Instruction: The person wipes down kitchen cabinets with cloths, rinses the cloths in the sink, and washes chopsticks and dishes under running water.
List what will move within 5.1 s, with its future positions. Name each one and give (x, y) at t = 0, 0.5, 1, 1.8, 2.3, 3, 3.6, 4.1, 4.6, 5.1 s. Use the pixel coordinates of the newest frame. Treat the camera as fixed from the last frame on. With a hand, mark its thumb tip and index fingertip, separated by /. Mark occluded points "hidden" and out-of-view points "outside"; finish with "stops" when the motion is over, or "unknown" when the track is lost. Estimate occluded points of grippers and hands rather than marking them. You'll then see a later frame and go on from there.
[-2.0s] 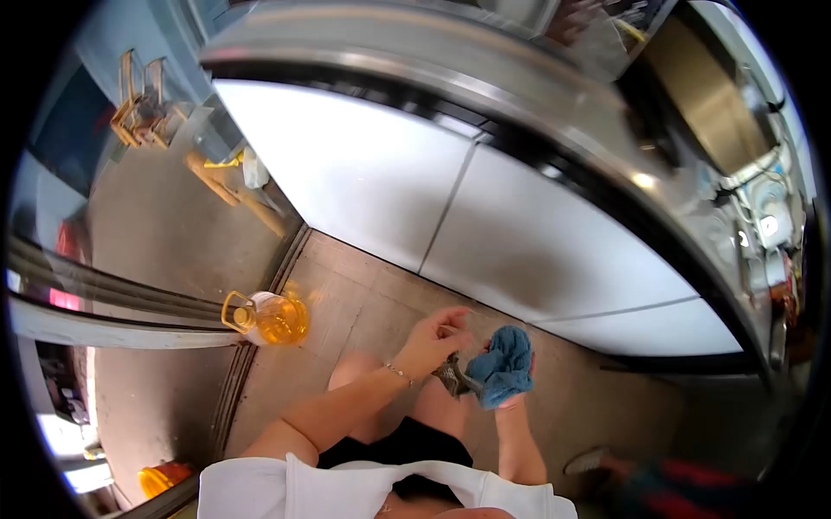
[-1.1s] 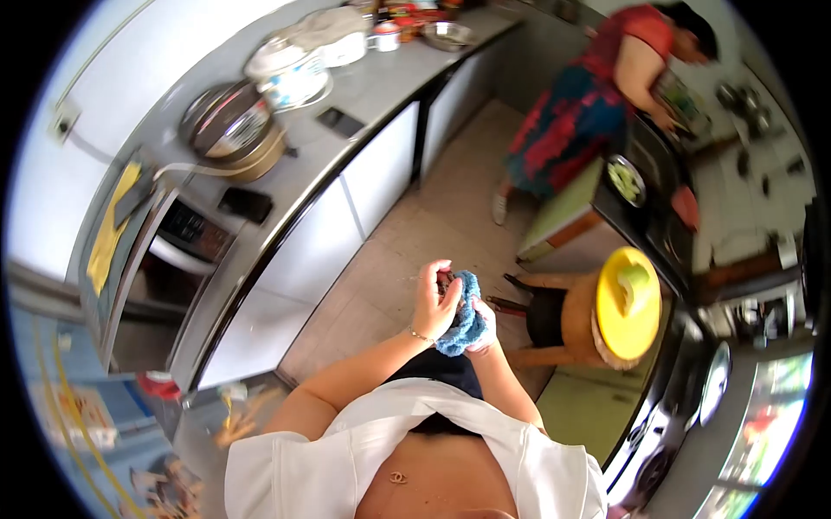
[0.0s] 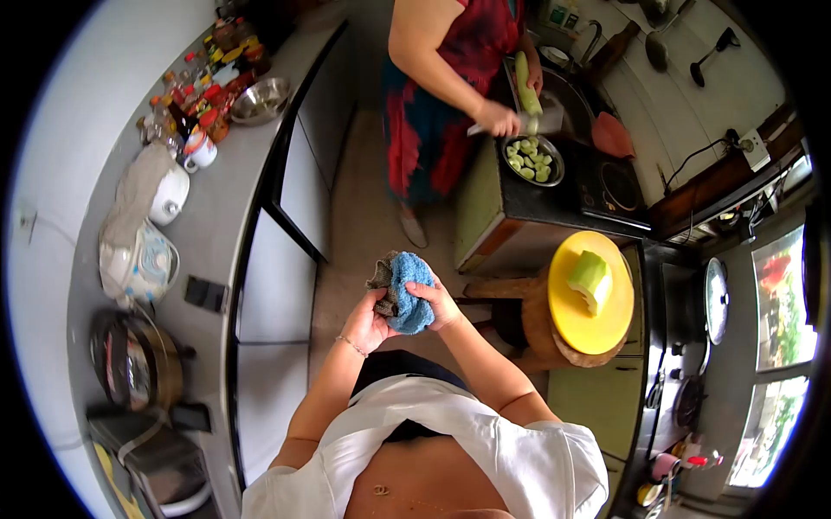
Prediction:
blue cloth: (412, 292) (347, 183) (298, 67) (380, 5) (459, 11) (537, 52) (555, 66) (552, 68) stops
grey scouring cloth: (383, 283) (335, 180) (354, 83) (376, 6) (457, 6) (542, 47) (557, 64) (547, 65) (536, 66) (526, 67)
left hand: (381, 287)/(400, 286) (330, 180)/(346, 188) (281, 66)/(297, 68) (371, 4)/(378, 10) (445, 7)/(448, 13) (543, 38)/(546, 44) (570, 58)/(572, 60) (560, 69)/(563, 78) (554, 72)/(554, 81) (555, 71)/(555, 82)
right hand: (410, 283)/(403, 260) (340, 162)/(348, 154) (294, 50)/(301, 46) outside (469, 6)/(472, 7) (551, 54)/(553, 53) (566, 67)/(567, 70) (560, 62)/(561, 68) (565, 71)/(567, 76) (559, 67)/(557, 75)

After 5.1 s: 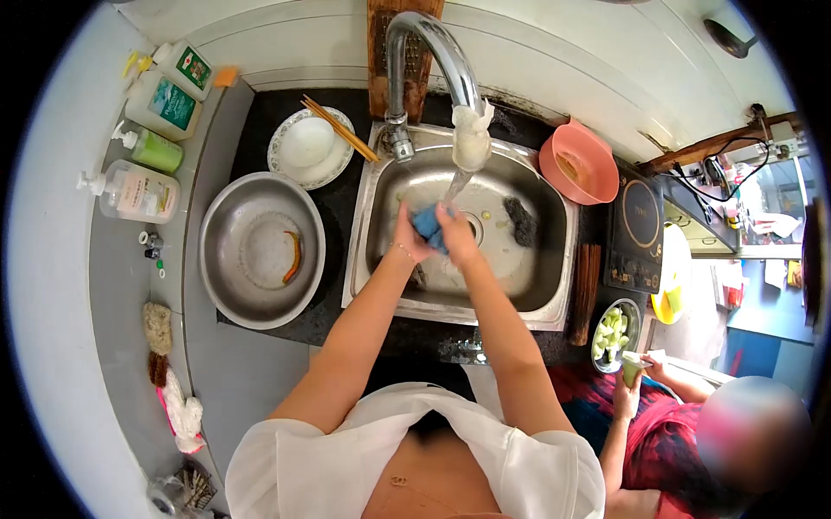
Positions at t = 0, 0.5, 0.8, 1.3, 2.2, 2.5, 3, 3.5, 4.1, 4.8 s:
blue cloth: (430, 227) (421, 220) (439, 235) (425, 222) (453, 232) (442, 235) (452, 226) (421, 228) (430, 225) (448, 221)
left hand: (410, 200)/(432, 206) (419, 210)/(434, 212) (426, 213)/(438, 219) (412, 196)/(427, 206) (436, 230)/(432, 219) (430, 216)/(433, 215) (432, 209)/(450, 205) (406, 196)/(433, 199) (415, 210)/(418, 203) (435, 222)/(439, 201)
right hand: (436, 205)/(433, 203) (414, 218)/(424, 219) (444, 198)/(435, 209) (414, 230)/(424, 234) (449, 194)/(452, 201) (457, 213)/(462, 209) (467, 214)/(441, 215) (400, 236)/(418, 232) (436, 219)/(438, 220) (476, 198)/(466, 202)

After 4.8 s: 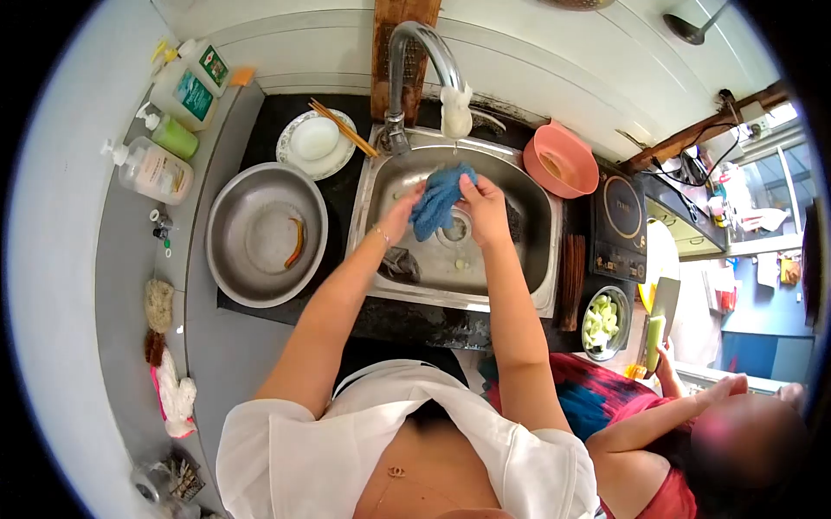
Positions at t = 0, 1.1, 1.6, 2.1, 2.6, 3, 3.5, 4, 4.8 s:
blue cloth: (440, 200) (440, 242) (432, 234) (440, 238) (443, 215) (416, 226) (387, 239) (363, 249) (365, 258)
grey scouring cloth: (400, 263) (400, 263) (400, 263) (400, 263) (400, 263) (400, 263) (400, 263) (391, 253) (453, 189)
left hand: (428, 204)/(432, 188) (438, 207)/(440, 214) (432, 216)/(422, 214) (426, 217)/(421, 215) (449, 211)/(445, 222) (442, 249)/(439, 247) (445, 229)/(437, 225) (366, 281)/(362, 279) (415, 142)/(410, 127)
right hand: (463, 175)/(455, 179) (457, 228)/(432, 233) (422, 259)/(429, 243) (447, 224)/(439, 222) (413, 247)/(410, 244) (395, 263)/(387, 254) (397, 269)/(389, 257) (400, 271)/(397, 249) (481, 181)/(450, 173)

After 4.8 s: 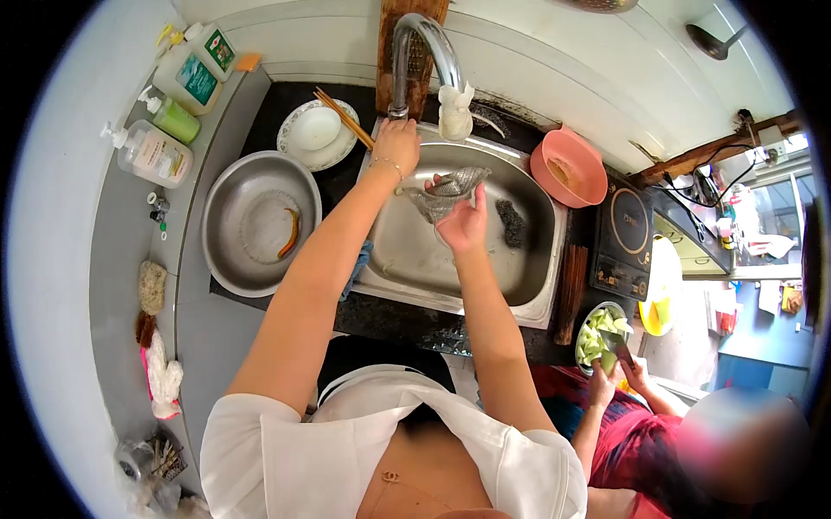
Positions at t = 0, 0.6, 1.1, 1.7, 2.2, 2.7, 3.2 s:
left hand: (417, 139)/(413, 123) (409, 167)/(414, 169) (425, 172)/(450, 174) (429, 176)/(451, 178) (418, 169)/(440, 171) (420, 188)/(423, 194) (419, 161)/(414, 167)
right hand: (482, 184)/(449, 174) (463, 172)/(448, 161) (438, 174)/(449, 164) (441, 160)/(447, 156) (413, 182)/(429, 173) (453, 189)/(440, 191) (469, 189)/(459, 198)

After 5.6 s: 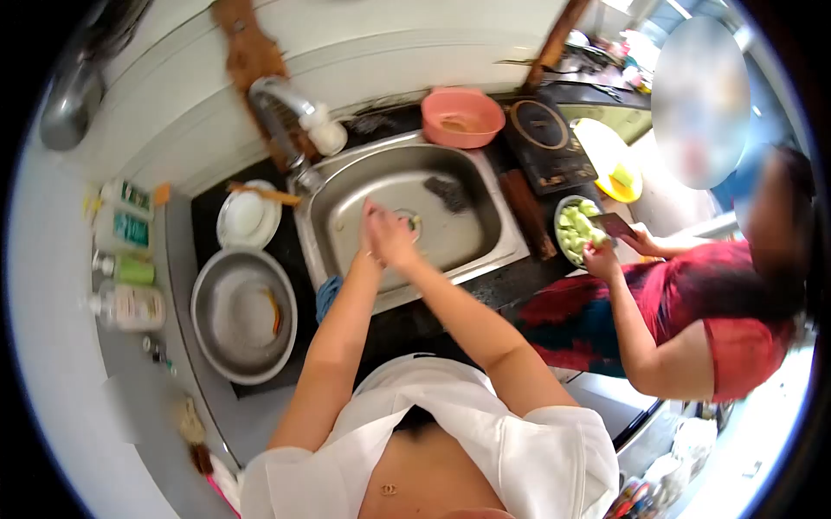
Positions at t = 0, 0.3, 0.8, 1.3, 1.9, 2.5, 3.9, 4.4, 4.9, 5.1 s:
grey scouring cloth: hidden hidden hidden hidden (413, 196) (374, 255) (376, 246) (360, 241) (346, 247) (348, 247)
left hand: (369, 201)/(395, 198) (377, 213)/(404, 205) (371, 220)/(400, 219) (367, 217)/(381, 233) (335, 215)/(389, 201) (366, 241)/(356, 243) (370, 256)/(376, 239) (353, 245)/(353, 240) (339, 256)/(337, 246) (342, 257)/(340, 247)
right hand: (373, 222)/(379, 207) (377, 214)/(381, 200) (371, 232)/(381, 212) (390, 227)/(398, 228) (452, 213)/(417, 213) (417, 234)/(415, 237) (411, 225)/(408, 212) (404, 246)/(402, 244) (352, 269)/(342, 259) (380, 285)/(371, 282)

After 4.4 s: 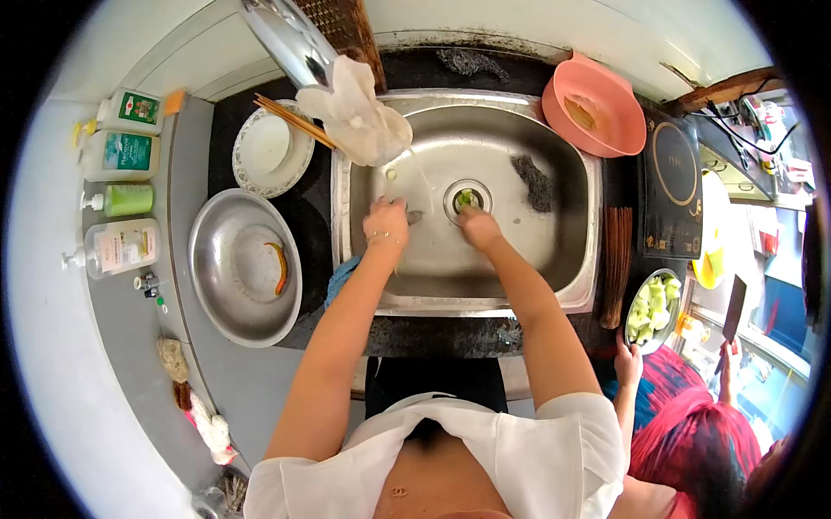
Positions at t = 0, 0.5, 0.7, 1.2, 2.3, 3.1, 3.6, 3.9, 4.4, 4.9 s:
grey scouring cloth: (408, 218) (386, 227) (389, 226) (406, 232) (420, 236) (414, 238) stops
metal sink strainer: (467, 200) (467, 200) (467, 200) (467, 200) (467, 200) (469, 220) (479, 211) (612, 124) (614, 108) (480, 198)
left hand: (397, 221)/(399, 213) (374, 237)/(375, 223) (377, 237)/(379, 224) (392, 241)/(396, 227) (425, 259)/(419, 234) (427, 265)/(422, 241) (423, 268)/(417, 245) (427, 268)/(421, 244) (425, 273)/(419, 248) (421, 267)/(414, 243)
right hand: (461, 230)/(459, 226) (389, 236)/(381, 220) (416, 270)/(407, 263) (471, 230)/(473, 221) (464, 222)/(464, 219) (480, 227)/(486, 225) (498, 214)/(497, 216) (629, 149)/(627, 150) (623, 131)/(625, 125) (495, 202)/(493, 203)

